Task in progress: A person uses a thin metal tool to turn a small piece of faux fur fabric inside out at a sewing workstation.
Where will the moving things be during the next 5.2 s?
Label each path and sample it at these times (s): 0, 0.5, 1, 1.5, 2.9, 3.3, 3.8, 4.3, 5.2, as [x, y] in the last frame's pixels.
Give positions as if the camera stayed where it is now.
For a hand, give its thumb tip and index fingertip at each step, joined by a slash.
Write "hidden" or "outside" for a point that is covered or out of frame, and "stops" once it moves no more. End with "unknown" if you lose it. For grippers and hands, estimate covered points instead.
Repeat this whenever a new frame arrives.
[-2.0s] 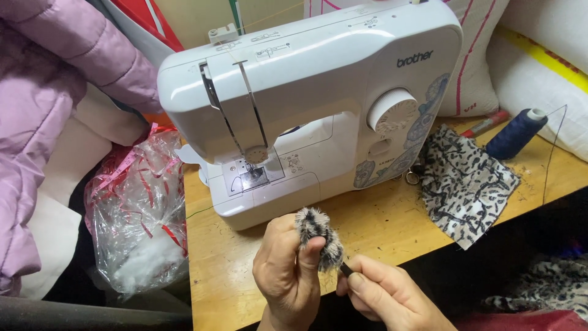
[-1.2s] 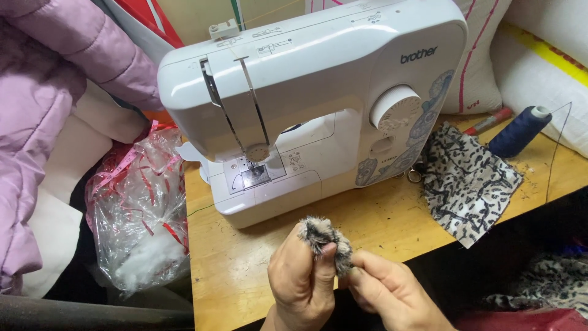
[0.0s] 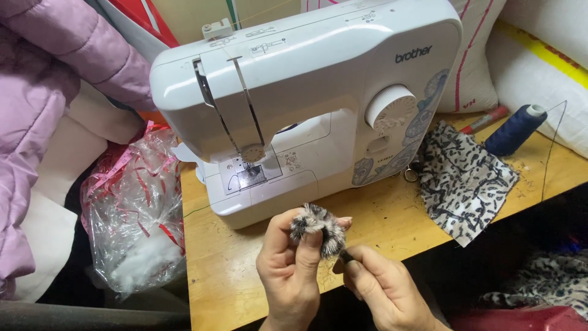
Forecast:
spotted faux fur piece: [319, 230] [330, 238] [324, 241] [321, 241] [320, 233] [316, 231] [328, 237] [332, 264] [330, 249]
thin black metal tweezers: [346, 257] [352, 256] [359, 254] [363, 252] hidden [347, 258] hidden hidden hidden
left hand: [315, 233]/[317, 217] [325, 240]/[333, 244] [325, 247]/[329, 247] [323, 243]/[321, 229] [330, 238]/[354, 235] [317, 234]/[336, 220] [330, 243]/[340, 249] [338, 274]/[338, 290] [347, 255]/[326, 296]
right hand: [351, 265]/[337, 274] [340, 271]/[318, 245] [362, 263]/[346, 237] [371, 262]/[359, 244] [343, 258]/[352, 282] [351, 266]/[339, 270] [347, 270]/[328, 268] [360, 282]/[345, 288] [366, 262]/[349, 243]

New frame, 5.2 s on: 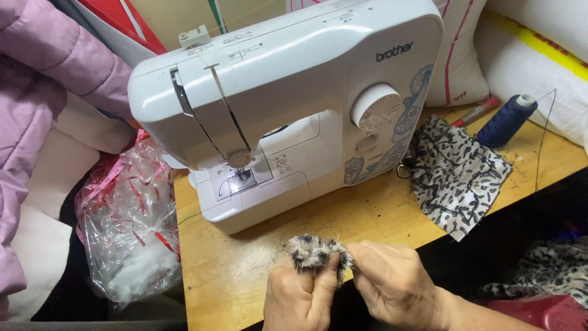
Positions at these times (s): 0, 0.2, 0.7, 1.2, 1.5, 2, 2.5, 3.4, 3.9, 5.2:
spotted faux fur piece: [320, 255] [320, 247] [314, 243] [319, 246] [321, 240] [319, 245] [330, 265] [319, 247] [326, 268] [331, 238]
thin black metal tweezers: hidden hidden hidden hidden hidden [346, 264] [358, 270] [359, 273] [360, 274] hidden
left hand: [337, 261]/[317, 302] [334, 259]/[315, 283] [308, 240]/[316, 219] [312, 250]/[321, 242] [309, 248]/[317, 235] [307, 236]/[305, 227] [322, 254]/[329, 256] [310, 241]/[320, 227] [329, 253]/[329, 255] [328, 237]/[345, 221]
right hand: [354, 268]/[337, 249] [348, 268]/[350, 287] [341, 264]/[333, 280] [338, 273]/[331, 283] [340, 270]/[324, 273] [344, 267]/[333, 274] [360, 276]/[349, 282] [348, 266]/[345, 286] [357, 284]/[337, 282] [356, 261]/[336, 257]

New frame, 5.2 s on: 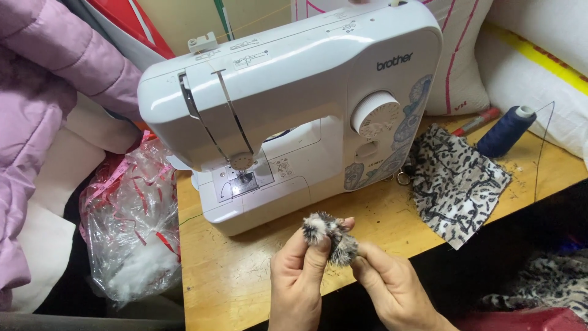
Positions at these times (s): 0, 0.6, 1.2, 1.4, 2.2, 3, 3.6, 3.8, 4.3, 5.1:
spotted faux fur piece: [330, 237] [326, 240] [326, 252] [317, 235] [327, 255] [327, 241] [323, 242] [293, 233] [308, 226] [302, 240]
left hand: [327, 236]/[344, 221] [321, 243]/[341, 230] [320, 261]/[348, 248] [317, 243]/[328, 234] [348, 254]/[360, 261] [343, 246]/[353, 235] [337, 246]/[350, 237] [301, 229]/[318, 222] [321, 233]/[333, 222] [294, 219]/[299, 223]
right hand: [354, 261]/[334, 257] [357, 268]/[338, 251] [356, 283]/[353, 306] [349, 261]/[336, 278] [355, 279]/[355, 298] [348, 268]/[343, 281] [344, 261]/[328, 264] [343, 266]/[331, 268] [338, 256]/[328, 268] [333, 271]/[321, 283]

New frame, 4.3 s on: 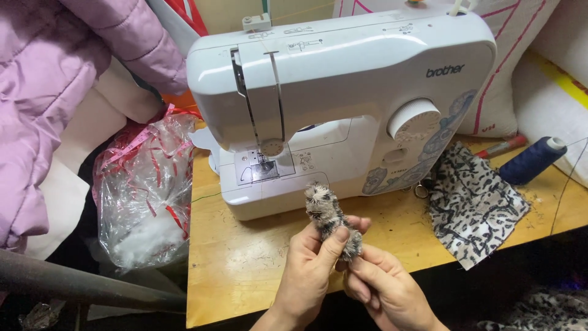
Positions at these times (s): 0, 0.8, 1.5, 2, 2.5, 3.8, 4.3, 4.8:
spotted faux fur piece: [332, 221] [324, 234] [279, 221] [300, 235] [312, 243] [325, 245] [333, 249] [331, 242]
thin black metal tweezers: hidden hidden [354, 246] [349, 225] [358, 221] stops
left hand: [345, 230]/[357, 221] [319, 212]/[323, 216] [276, 216]/[276, 200] [301, 230]/[294, 221] [296, 234]/[291, 230] [313, 235]/[315, 235] [316, 230]/[314, 234] [310, 235]/[309, 231]
right hand: [353, 257]/[341, 267] [346, 270]/[332, 280] [372, 255]/[360, 260] [354, 256]/[352, 221] [349, 247]/[353, 244] [333, 242]/[345, 221] [337, 234]/[346, 214] [338, 238]/[339, 234]

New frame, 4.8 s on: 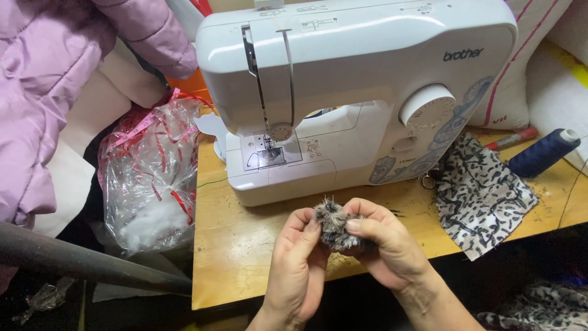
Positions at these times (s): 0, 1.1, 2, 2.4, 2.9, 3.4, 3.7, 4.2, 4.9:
spotted faux fur piece: [338, 228] [378, 238] [329, 253] [339, 246] [360, 254] [349, 252] [351, 255] [350, 260] [347, 262]
thin black metal tweezers: [367, 207] [367, 207] [367, 207] [392, 211] [495, 275] [389, 265] [383, 267] [381, 261] [401, 242]
left hand: [317, 221]/[317, 217] [337, 245]/[337, 238] [307, 252]/[304, 241] [316, 257]/[315, 246] [334, 270]/[336, 256] [327, 267]/[327, 255] [330, 267]/[331, 257] [342, 268]/[340, 262] [324, 251]/[324, 247]
right hand: [346, 225]/[346, 221] [361, 252]/[362, 233] [374, 222]/[376, 196] [396, 223]/[392, 211] [492, 296]/[484, 267] [395, 270]/[378, 235] [407, 271]/[385, 245] [403, 260]/[387, 250] [377, 259]/[377, 256]

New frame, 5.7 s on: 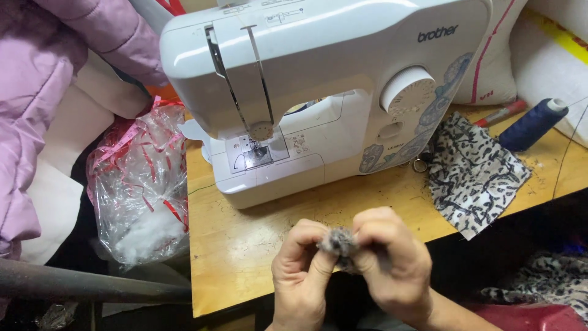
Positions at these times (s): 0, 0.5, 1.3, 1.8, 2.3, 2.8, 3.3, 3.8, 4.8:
spotted faux fur piece: [340, 248] [345, 252] [345, 247] [361, 266] [339, 226] [346, 244] [347, 245] [355, 240] [344, 234]
thin black metal tweezers: [383, 257] [370, 245] [385, 231] [382, 228] [382, 203] [358, 194] [364, 199] [361, 200] [364, 213]
left hand: [334, 245]/[334, 246] [333, 238]/[331, 242] [330, 240]/[330, 234] [336, 251]/[329, 246] [342, 230]/[333, 222] [326, 213]/[328, 220] [326, 214]/[327, 222] [332, 212]/[329, 221] [333, 215]/[325, 220]
right hand: [353, 247]/[356, 242] [347, 250]/[342, 244] [359, 245]/[352, 225] [349, 252]/[361, 258] [349, 221]/[353, 225] [345, 208]/[341, 213] [340, 215]/[343, 220] [342, 210]/[343, 215] [339, 227]/[348, 228]

